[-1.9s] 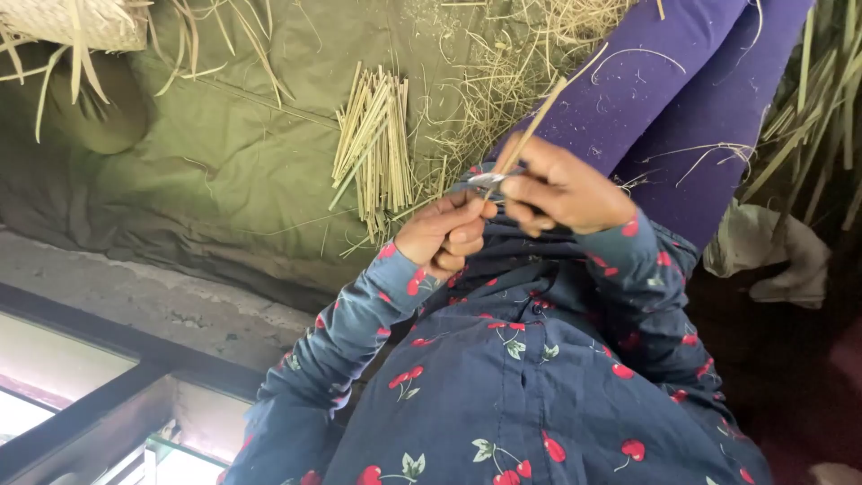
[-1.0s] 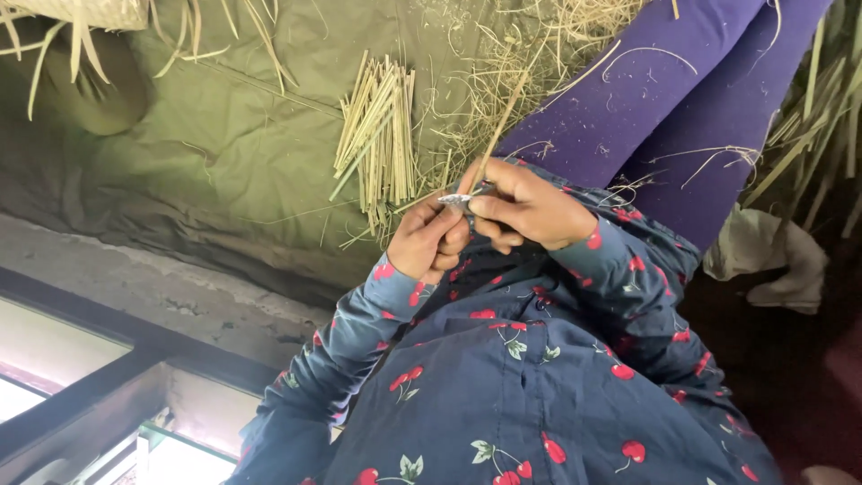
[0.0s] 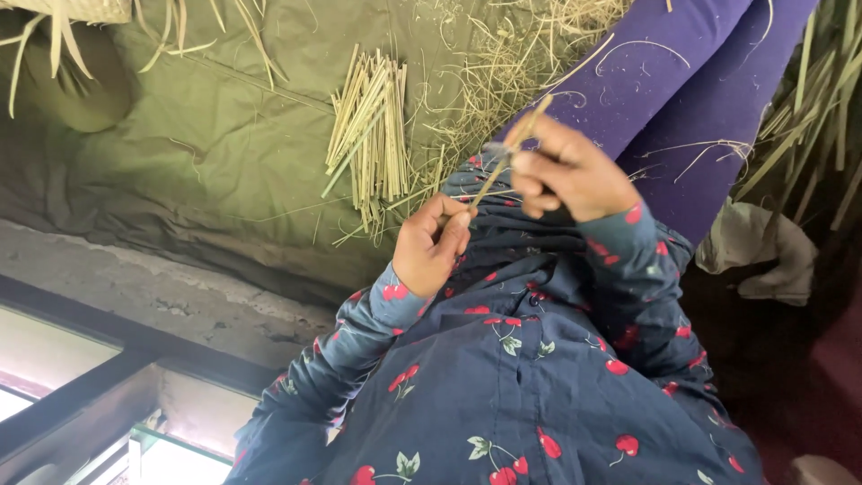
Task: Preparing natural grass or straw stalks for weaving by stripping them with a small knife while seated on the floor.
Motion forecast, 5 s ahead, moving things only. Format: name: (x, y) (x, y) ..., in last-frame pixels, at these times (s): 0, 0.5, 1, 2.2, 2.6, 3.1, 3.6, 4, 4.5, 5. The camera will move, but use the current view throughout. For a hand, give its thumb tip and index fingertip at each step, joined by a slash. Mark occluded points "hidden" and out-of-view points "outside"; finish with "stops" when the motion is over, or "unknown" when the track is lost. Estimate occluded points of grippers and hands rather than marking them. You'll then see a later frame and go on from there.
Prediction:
small knife with dark curved handle: (516, 156) (475, 206) (621, 120) (622, 122) (480, 209) (585, 132) (581, 126) (549, 142) (496, 174) (469, 202)
thin straw strip: (510, 152) (496, 144) (519, 172) (508, 161) (498, 151) (505, 156) (509, 165) (484, 142) (485, 131) (503, 144)
left hand: (463, 215)/(474, 215) (453, 206)/(467, 213) (464, 231)/(474, 236) (464, 220)/(474, 224) (456, 218)/(464, 222) (460, 215)/(471, 223) (446, 211)/(458, 217) (443, 196)/(450, 203) (445, 194)/(448, 196) (458, 206)/(450, 215)
right hand: (518, 158)/(506, 140) (486, 203)/(468, 188) (638, 85)/(626, 84) (629, 89)/(613, 68) (485, 213)/(474, 198) (573, 110)/(566, 81) (564, 119)/(553, 123) (527, 127)/(524, 105) (501, 174)/(476, 162) (476, 202)/(460, 191)

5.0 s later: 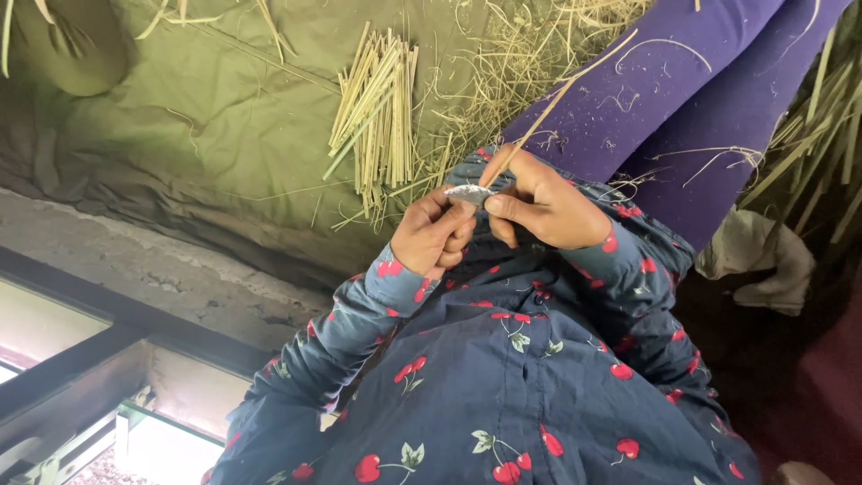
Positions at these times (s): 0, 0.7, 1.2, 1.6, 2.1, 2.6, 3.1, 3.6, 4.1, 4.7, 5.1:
small knife with dark curved handle: (485, 197) (510, 160) (638, 109) (486, 188) (606, 147) (504, 196) (511, 167) (467, 213) (544, 146) (545, 157) (576, 130)
thin straw strip: (523, 140) (503, 141) (536, 161) (511, 142) (505, 193) (454, 199) (513, 99) (508, 114) (541, 140) (540, 132) (546, 147)
left hand: (472, 200)/(463, 209) (459, 198)/(458, 211) (475, 219)/(483, 228) (461, 201)/(469, 213) (456, 217)/(460, 220) (433, 187)/(419, 172) (459, 206)/(466, 203) (449, 205)/(458, 212) (473, 221)/(473, 248) (470, 222)/(471, 244) (475, 232)/(474, 250)
right hand: (492, 197)/(477, 185) (515, 169)/(495, 147) (677, 61)/(626, 75) (493, 197)/(490, 183) (538, 172)/(558, 138) (499, 211)/(505, 207) (482, 162)/(476, 152) (471, 209)/(449, 186) (547, 150)/(537, 133) (547, 174)/(519, 143) (577, 138)/(566, 115)

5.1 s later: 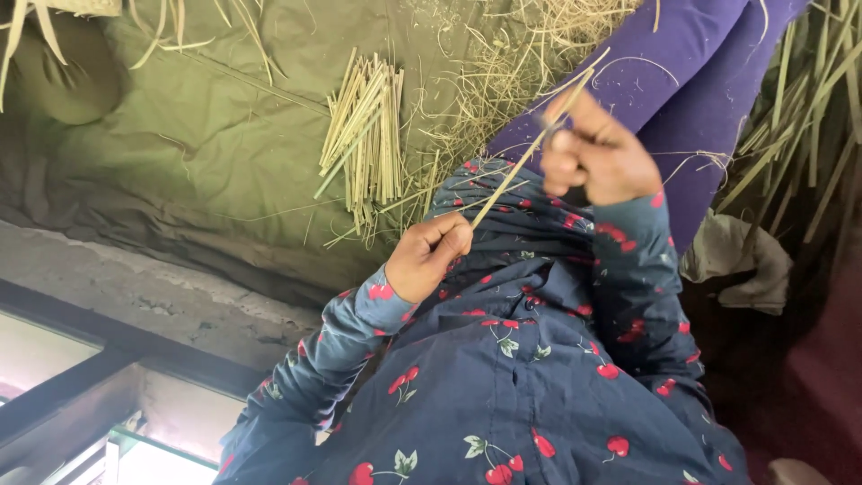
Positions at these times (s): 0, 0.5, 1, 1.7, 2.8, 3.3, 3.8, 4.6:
small knife with dark curved handle: (558, 133) (606, 105) (543, 123) (547, 146) (512, 149) (507, 150) (502, 154) (501, 162)
thin straw strip: (531, 151) (526, 142) (508, 135) (493, 133) (511, 138) (509, 140) (501, 144) (499, 147)
left hand: (465, 235)/(464, 253) (453, 235)/(458, 244) (469, 182)/(465, 143) (481, 144)/(507, 104) (510, 149)/(508, 175) (510, 157)/(513, 160) (504, 163)/(502, 159) (499, 167)/(499, 169)
right hand: (559, 141)/(547, 119) (613, 87)/(607, 64) (516, 127)/(535, 107) (549, 149)/(530, 145) (516, 163)/(507, 115) (514, 166)/(511, 111) (506, 170)/(493, 123) (506, 175)/(492, 125)

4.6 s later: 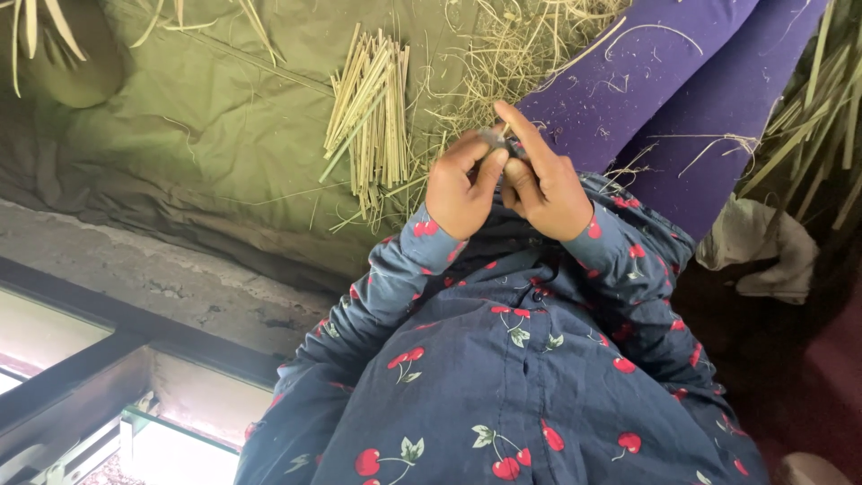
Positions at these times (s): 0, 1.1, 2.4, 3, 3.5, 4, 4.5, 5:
small knife with dark curved handle: (508, 145) (509, 148) (542, 129) (577, 137) (599, 103) (626, 61) (617, 74) (618, 75)
pale green straw stalk: hidden hidden hidden hidden (481, 55) (549, 48) (571, 106) (571, 113)
left hand: (505, 151)/(505, 154) (506, 153)/(507, 150) (359, 126)/(361, 121) (362, 112)/(357, 111) (499, 90)/(495, 89) (514, 95)/(534, 70) (534, 142)/(551, 138) (540, 146)/(557, 147)
right hand: (512, 160)/(498, 106) (515, 163)/(499, 110) (540, 132)/(525, 107) (567, 143)/(559, 118) (629, 65)/outside (581, 69)/(605, 81) (581, 63)/(594, 89) (587, 67)/(593, 91)

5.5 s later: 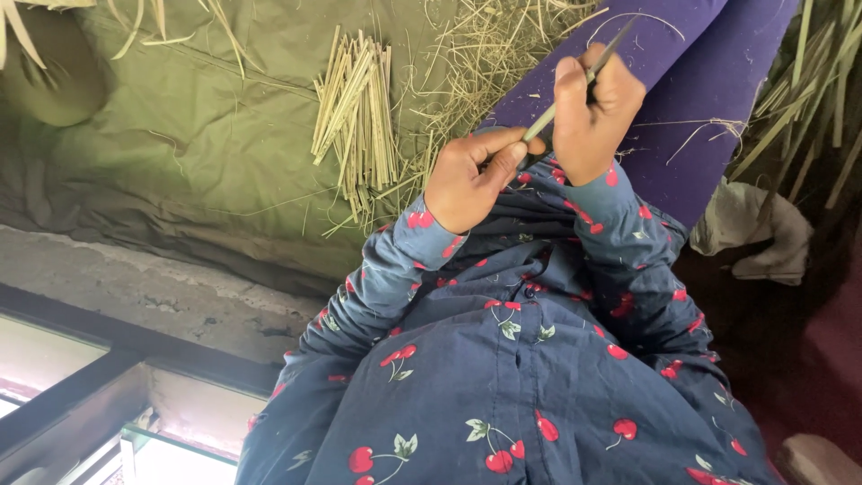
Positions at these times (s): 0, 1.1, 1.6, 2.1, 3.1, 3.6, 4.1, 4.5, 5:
small knife with dark curved handle: (590, 77) (577, 120) (544, 163) (557, 128) (535, 105) (490, 140) (648, 70) (463, 163) (542, 92)
pale green straw stalk: (547, 119) (560, 110) (610, 128) (623, 107) (479, 49) (546, 60) (545, 118) (520, 65) (520, 107)
split straw strip: hidden (609, 47) (500, 51) (420, 53) (420, 57) (447, 66) (443, 103) (452, 80) (478, 167)
left hand: (520, 153)/(536, 147) (523, 156)/(554, 179) (474, 116)/(499, 121) (471, 113)/(489, 123) (454, 115)/(462, 132) (479, 147)/(483, 161) (443, 212)/(439, 230) (447, 174)/(458, 169) (445, 211)/(446, 220)
right hand: (571, 69)/(566, 89) (582, 83)/(545, 130) (532, 123)/(520, 141) (535, 123)/(540, 133) (536, 107)/(516, 92) (495, 142)/(481, 122) (645, 37)/(646, 31) (467, 168)/(453, 153) (542, 89)/(530, 88)

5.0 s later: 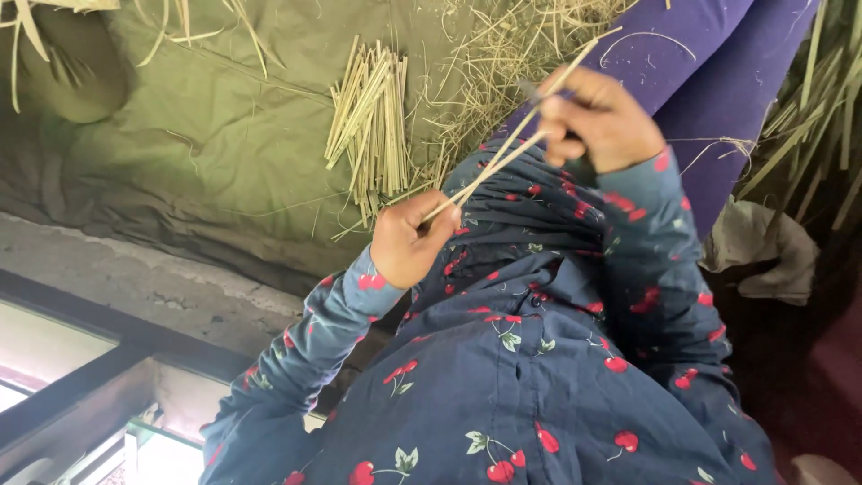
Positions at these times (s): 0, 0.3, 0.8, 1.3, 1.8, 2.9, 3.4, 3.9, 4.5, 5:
small knife with dark curved handle: (550, 105) (621, 77) (478, 185) (663, 77) (478, 189) (529, 127) (475, 121) (676, 61) (514, 138) (457, 161)
pale green straw stalk: (528, 119) (526, 123) (532, 81) (533, 125) (551, 106) (458, 85) (480, 95) (472, 108) (492, 110) (459, 74)
split straw strip: (485, 175) (447, 164) (458, 127) (422, 182) (430, 78) (367, 97) (398, 95) (376, 100) (379, 98) (409, 90)
left hand: (452, 217)/(452, 226) (442, 226)/(446, 237) (457, 202)/(462, 209) (446, 221)/(446, 247) (453, 189)/(446, 211) (410, 164)/(419, 171) (430, 182)/(444, 190) (408, 180)/(418, 194) (409, 156)/(437, 167) (441, 152)/(450, 155)
right hand: (549, 102)/(538, 101) (634, 55)/(617, 33) (485, 189)/(476, 174) (666, 50)/(662, 36) (481, 190)/(467, 168) (522, 92)/(498, 88) (474, 123)/(464, 111) outside (494, 104)/(477, 95) (448, 128)/(437, 106)

